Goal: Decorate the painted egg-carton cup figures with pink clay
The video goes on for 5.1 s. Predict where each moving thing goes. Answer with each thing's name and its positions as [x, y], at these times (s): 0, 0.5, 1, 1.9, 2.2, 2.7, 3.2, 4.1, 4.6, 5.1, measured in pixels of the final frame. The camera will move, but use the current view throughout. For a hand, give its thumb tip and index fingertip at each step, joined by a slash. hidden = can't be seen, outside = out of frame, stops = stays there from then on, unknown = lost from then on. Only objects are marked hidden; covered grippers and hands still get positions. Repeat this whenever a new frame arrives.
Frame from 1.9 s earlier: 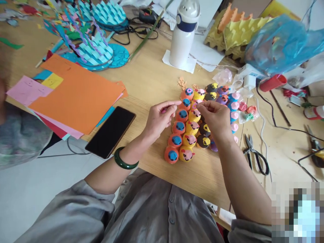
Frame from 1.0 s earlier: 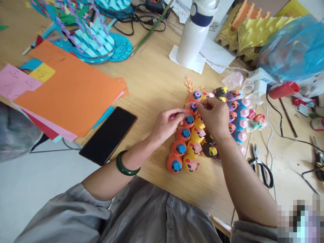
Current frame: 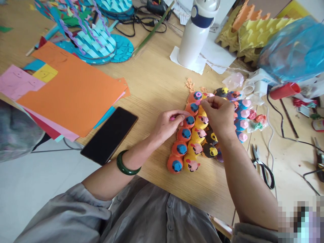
pink clay lump: [173, 118] [173, 118] [173, 118] [169, 115] [186, 143] [210, 179] [210, 190] [209, 189] [204, 192] [192, 185]
small pink clay piece: hidden hidden hidden hidden hidden hidden hidden hidden [228, 187] [229, 196]
left hand: [186, 116]/[190, 115] [186, 116]/[190, 116] [185, 117]/[190, 116] [182, 117]/[186, 111] [195, 144]/[200, 120] [220, 193]/[221, 170] [217, 192]/[214, 173] [219, 194]/[214, 185] [217, 187]/[218, 185] [217, 188]/[217, 187]
right hand: [203, 102]/[202, 107] [199, 106]/[200, 110] [207, 110]/[197, 104] [218, 119]/[206, 107] [195, 157]/[197, 146] [212, 182]/[211, 180] [213, 193]/[214, 190] [213, 198]/[214, 195] [232, 191]/[223, 184] [233, 191]/[223, 194]

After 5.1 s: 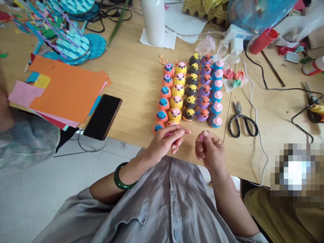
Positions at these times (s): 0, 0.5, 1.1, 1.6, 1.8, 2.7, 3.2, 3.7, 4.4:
pink clay lump: [169, 134] [173, 137] [174, 138] [173, 138] [173, 139] [172, 138] [172, 138] [170, 137] [169, 135]
small pink clay piece: [201, 137] [195, 133] [191, 134] [191, 135] [189, 133] [187, 133] [186, 133] [187, 137] [187, 134]
left hand: [186, 130]/[191, 134] [192, 137]/[192, 127] [194, 139]/[194, 126] [194, 140]/[195, 128] [192, 136]/[194, 135] [190, 135]/[195, 129] [192, 136]/[194, 129] [189, 134]/[193, 131] [187, 131]/[189, 132]
right hand: [201, 131]/[199, 139] [200, 131]/[193, 134] [194, 132]/[190, 138] [193, 132]/[189, 142] [193, 131]/[187, 143] [192, 133]/[190, 139] [192, 134]/[190, 140] [191, 134]/[188, 141] [189, 134]/[184, 138]

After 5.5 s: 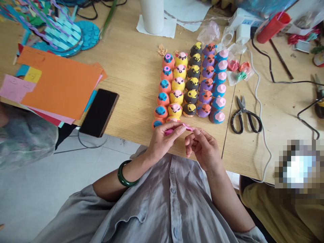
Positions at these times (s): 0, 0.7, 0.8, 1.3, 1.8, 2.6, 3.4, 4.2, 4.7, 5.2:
pink clay lump: [169, 132] [169, 133] [170, 133] [171, 137] [174, 139] [173, 139] [173, 140] [170, 135] stops
small pink clay piece: [188, 128] [188, 130] [189, 131] [190, 133] [188, 136] [189, 133] stops
left hand: [187, 127]/[189, 128] [187, 127]/[190, 130] [187, 127]/[189, 131] [189, 132]/[191, 135] [187, 135]/[184, 145] [188, 132]/[186, 144] [188, 133]/[191, 132] [188, 131]/[189, 133] [186, 130]/[190, 130] [187, 131]/[188, 132]
right hand: [194, 129]/[187, 131] [193, 131]/[191, 132] [194, 131]/[191, 132] [193, 134]/[192, 131] [192, 136]/[184, 133] [191, 135]/[189, 134] [191, 133]/[189, 134] [189, 133]/[187, 137] stops

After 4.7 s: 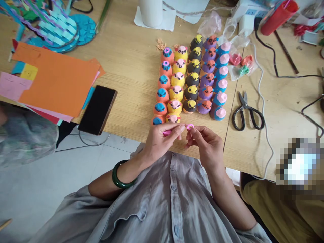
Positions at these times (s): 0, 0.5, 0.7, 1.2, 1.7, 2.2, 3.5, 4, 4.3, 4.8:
pink clay lump: [167, 133] [167, 132] [166, 131] [164, 130] [156, 126] [140, 79] [152, 81] stops
small pink clay piece: [189, 126] [189, 127] [189, 128] [186, 126] [182, 121] [169, 77] [165, 78] stops
left hand: [186, 126]/[190, 126] [187, 128]/[188, 129] [188, 127]/[187, 129] [184, 123]/[184, 130] [174, 118]/[178, 121] [154, 70]/[158, 69] [163, 71]/[166, 75] [165, 70]/[166, 75] [162, 70]/[166, 74] [164, 75]/[166, 73]
right hand: [191, 127]/[188, 133] [188, 129]/[186, 135] [188, 129]/[186, 136] [189, 126]/[187, 130] [182, 118]/[182, 124] [171, 75]/[171, 81] [169, 74]/[169, 78] [174, 80]/[165, 76] [174, 79]/[164, 76] [177, 80]/[167, 75]

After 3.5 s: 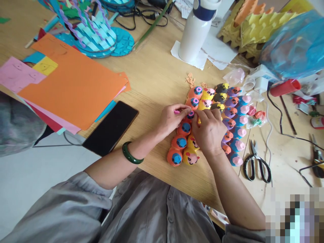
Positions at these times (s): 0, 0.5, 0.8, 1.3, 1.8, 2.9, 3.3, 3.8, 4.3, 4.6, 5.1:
pink clay lump: [177, 112] [178, 111] [176, 111] [176, 112] [175, 111] [213, 182] [213, 180] [211, 180] [213, 185] [214, 187] [210, 180]
left hand: [192, 108]/[191, 110] [194, 108]/[192, 111] [191, 108]/[191, 110] [194, 114]/[193, 110] [191, 108]/[191, 107] [217, 186]/[215, 178] [218, 186]/[216, 174] [217, 187]/[216, 175] [219, 185]/[216, 177] [222, 187]/[216, 182] [217, 179]/[212, 176]
right hand: [197, 113]/[194, 115] [201, 120]/[192, 113] [201, 120]/[192, 113] [203, 121]/[195, 114] [208, 123]/[199, 116] [209, 187]/[213, 176] [216, 186]/[216, 180] [215, 188]/[219, 179] [209, 188]/[214, 184] [210, 188]/[217, 184] [230, 190]/[221, 188]

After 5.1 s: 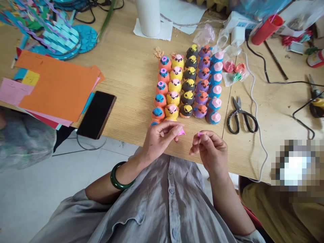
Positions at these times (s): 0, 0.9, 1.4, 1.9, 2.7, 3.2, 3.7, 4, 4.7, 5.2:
pink clay lump: [181, 132] [175, 139] [171, 137] [169, 140] [170, 138] [171, 138] [169, 136] [168, 135] [170, 136] [171, 138]
small pink clay piece: [199, 134] [195, 135] [190, 132] [190, 134] [189, 135] [184, 132] [186, 133] [186, 133] [189, 134] [185, 129]
left hand: [183, 127]/[184, 129] [195, 139]/[196, 128] [192, 134]/[192, 133] [188, 136]/[192, 128] [190, 134]/[192, 130] [191, 136]/[191, 132] [186, 130]/[189, 133] [188, 131]/[189, 131] stops
right hand: [199, 135]/[194, 137] [198, 131]/[191, 141] [194, 134]/[190, 142] [193, 133]/[189, 141] [191, 133]/[187, 144] [191, 134]/[185, 143] [189, 134]/[185, 142] [188, 133]/[184, 139] [193, 132]/[185, 141] [190, 132]/[186, 140]

